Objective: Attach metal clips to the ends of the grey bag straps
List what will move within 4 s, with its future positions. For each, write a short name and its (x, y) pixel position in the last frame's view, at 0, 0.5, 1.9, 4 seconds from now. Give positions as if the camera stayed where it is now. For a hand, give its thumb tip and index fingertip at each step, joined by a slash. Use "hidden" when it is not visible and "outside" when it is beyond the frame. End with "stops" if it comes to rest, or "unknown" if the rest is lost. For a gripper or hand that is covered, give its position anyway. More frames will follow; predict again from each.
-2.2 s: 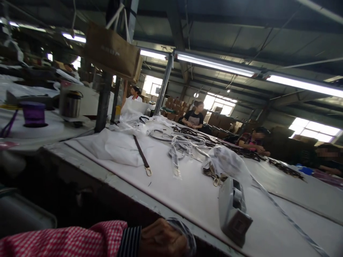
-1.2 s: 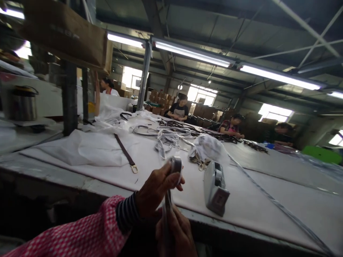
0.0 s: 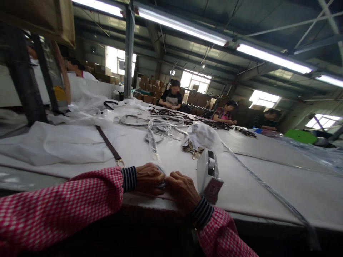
grey bag strap: (161, 176) (157, 177) (158, 167) (158, 166)
left hand: (162, 189)/(158, 184) (152, 187)/(155, 182) (157, 178)/(152, 177) (151, 177)/(154, 174)
right hand: (167, 185)/(167, 186) (167, 186)/(161, 179) (159, 177)/(157, 172) unknown

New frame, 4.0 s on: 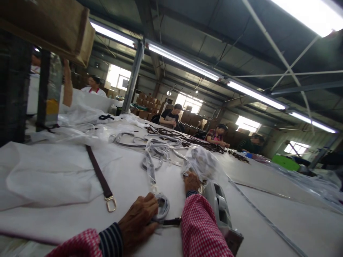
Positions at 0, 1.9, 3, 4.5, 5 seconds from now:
grey bag strap: (160, 207) (149, 193) (151, 203) (161, 235) (155, 236)
short grey strip: hidden (164, 185) (164, 213) hidden (161, 229)
left hand: (151, 225)/(155, 221) (150, 191)/(143, 197) (149, 201)/(148, 203) (158, 254)/(155, 254) outside/(153, 256)

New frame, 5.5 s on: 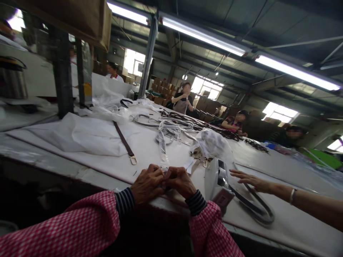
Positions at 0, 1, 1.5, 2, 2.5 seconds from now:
grey bag strap: (165, 178) (164, 185) (157, 187) (162, 179) (158, 179)
left hand: (163, 191)/(164, 187) (163, 185)/(163, 185) (161, 190)/(157, 191) (163, 180)/(156, 182) (165, 174)/(159, 179)
right hand: (161, 182)/(166, 183) (164, 179)/(167, 181) (164, 185)/(166, 188) (170, 184)/(165, 187) (165, 181)/(161, 171)

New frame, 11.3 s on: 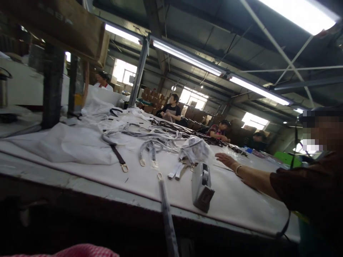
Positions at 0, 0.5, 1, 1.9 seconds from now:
grey bag strap: hidden outside (204, 205) (190, 176)

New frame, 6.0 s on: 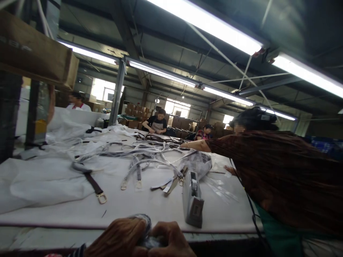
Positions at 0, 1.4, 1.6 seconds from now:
grey bag strap: (146, 232) (105, 201) (108, 222)
left hand: (142, 248)/(139, 248) (110, 214)/(106, 219) (109, 234)/(99, 239)
right hand: (144, 254)/(150, 234) (134, 229)/(128, 233) (138, 197)/(141, 197)

